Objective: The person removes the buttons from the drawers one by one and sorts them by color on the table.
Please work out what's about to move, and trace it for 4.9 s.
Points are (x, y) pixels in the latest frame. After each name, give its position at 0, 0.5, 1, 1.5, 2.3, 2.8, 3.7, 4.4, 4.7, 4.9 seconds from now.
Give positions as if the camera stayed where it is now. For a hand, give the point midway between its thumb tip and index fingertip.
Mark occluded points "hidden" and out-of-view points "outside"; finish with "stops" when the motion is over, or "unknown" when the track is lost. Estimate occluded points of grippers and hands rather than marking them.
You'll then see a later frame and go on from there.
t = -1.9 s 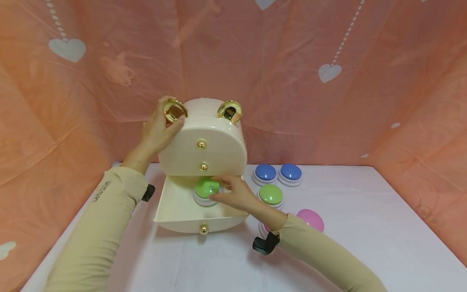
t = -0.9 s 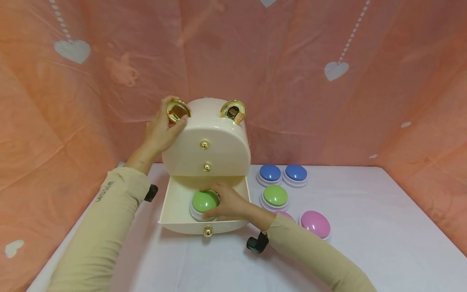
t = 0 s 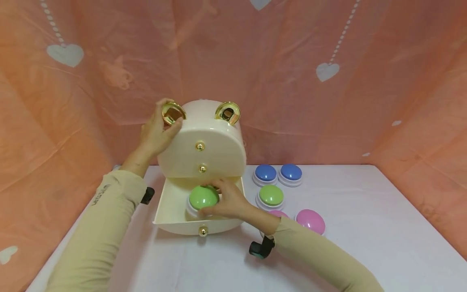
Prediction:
green button with white base: (203, 200) (220, 191) (242, 185) (260, 186) (278, 190) (291, 189) (302, 194) (298, 196) stops
right hand: (198, 201) (216, 189) (238, 182) (255, 183) (273, 186) (286, 187) (297, 192) (294, 193) (292, 189) (291, 184)

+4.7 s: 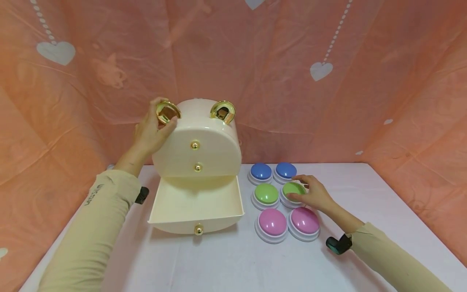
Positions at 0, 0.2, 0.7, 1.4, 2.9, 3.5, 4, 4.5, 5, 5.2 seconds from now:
cream drawer with gold knob: (196, 209) (196, 209) (196, 209) (196, 209) (196, 209) (196, 208) (197, 204) (196, 193) (196, 188) (196, 186)
right hand: (287, 187) (285, 183) (267, 182) (240, 184) (193, 228) (192, 240) (194, 228) (195, 208) (193, 197) (193, 194)

